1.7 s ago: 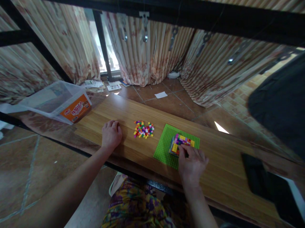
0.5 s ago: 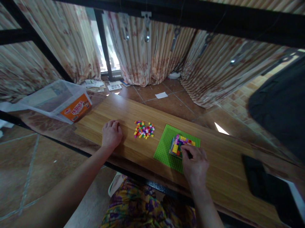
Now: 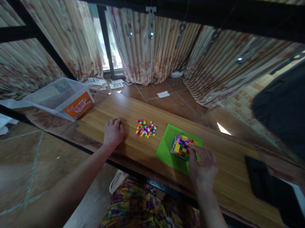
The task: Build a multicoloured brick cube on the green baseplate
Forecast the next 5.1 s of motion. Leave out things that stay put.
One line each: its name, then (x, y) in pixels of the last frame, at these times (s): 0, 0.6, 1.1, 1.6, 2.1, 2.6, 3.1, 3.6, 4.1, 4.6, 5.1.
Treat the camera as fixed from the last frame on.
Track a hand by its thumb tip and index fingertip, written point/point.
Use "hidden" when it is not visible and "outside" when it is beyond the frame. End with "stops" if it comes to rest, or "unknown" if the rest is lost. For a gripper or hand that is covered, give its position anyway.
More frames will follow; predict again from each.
small yellow brick: hidden hidden hidden hidden hidden (140, 143) (185, 149) (181, 147) (182, 148) stops
right hand: (191, 149)/(188, 147) (190, 153)/(182, 146) (193, 157)/(189, 149) (152, 152)/(148, 150) (143, 138)/(140, 136) (141, 143)/(138, 145) (188, 150)/(185, 149) (183, 147)/(181, 147) (183, 149)/(178, 149) (187, 164)/(183, 159) (152, 164)/(146, 162)

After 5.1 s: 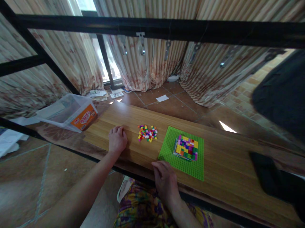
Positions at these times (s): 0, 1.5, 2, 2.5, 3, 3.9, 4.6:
small yellow brick: hidden (197, 149) (187, 144) hidden hidden hidden hidden
right hand: (156, 167)/(151, 165) (199, 150)/(195, 148) (189, 146)/(185, 140) (190, 146)/(187, 139) (189, 146)/(188, 138) (157, 141)/(155, 138) (157, 153)/(153, 153)

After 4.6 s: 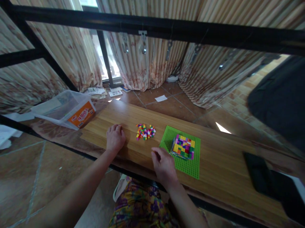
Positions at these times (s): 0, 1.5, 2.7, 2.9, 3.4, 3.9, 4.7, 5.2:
right hand: (155, 152)/(151, 152) (185, 144)/(188, 144) (154, 138)/(151, 137) (153, 138)/(149, 137) (155, 142)/(151, 144) (191, 146)/(191, 147) (191, 144)/(192, 143) (188, 142)/(191, 140)

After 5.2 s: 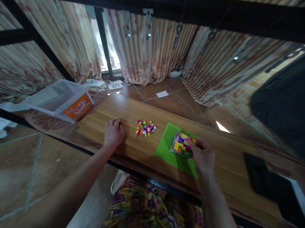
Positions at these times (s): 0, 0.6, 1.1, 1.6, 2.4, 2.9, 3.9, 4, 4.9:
right hand: (190, 141)/(193, 139) (203, 139)/(202, 136) (154, 136)/(151, 136) (154, 136)/(150, 133) (194, 145)/(191, 144) (192, 145)/(189, 144) (192, 144)/(193, 144) (196, 144)/(196, 143) (197, 143)/(197, 142)

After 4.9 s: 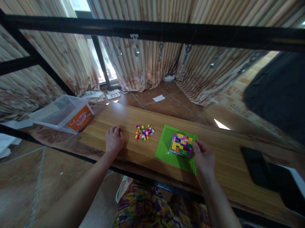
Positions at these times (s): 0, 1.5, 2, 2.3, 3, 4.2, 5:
small yellow brick: hidden hidden (147, 143) (147, 140) (197, 151) (186, 146) hidden
right hand: (193, 142)/(194, 140) (146, 143)/(144, 138) (149, 144)/(145, 142) (148, 143)/(145, 142) (198, 152)/(196, 151) (188, 145)/(186, 146) (178, 161)/(175, 160)

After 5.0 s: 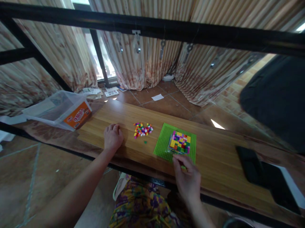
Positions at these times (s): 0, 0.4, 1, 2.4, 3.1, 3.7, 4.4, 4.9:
small green brick: (145, 142) (145, 142) hidden (183, 146) (187, 144) (184, 143) hidden hidden
left hand: (120, 130)/(120, 126) (120, 130)/(120, 126) (120, 130)/(120, 126) (120, 129)/(120, 126) (120, 129)/(120, 126) (119, 129)/(120, 126) (118, 129)/(120, 127) (135, 138)/(134, 135)
right hand: (176, 159)/(173, 157) (149, 147)/(146, 145) (158, 153)/(154, 152) (186, 145)/(184, 145) (188, 145)/(191, 144) (186, 141)/(187, 139) (210, 161)/(205, 158) unknown

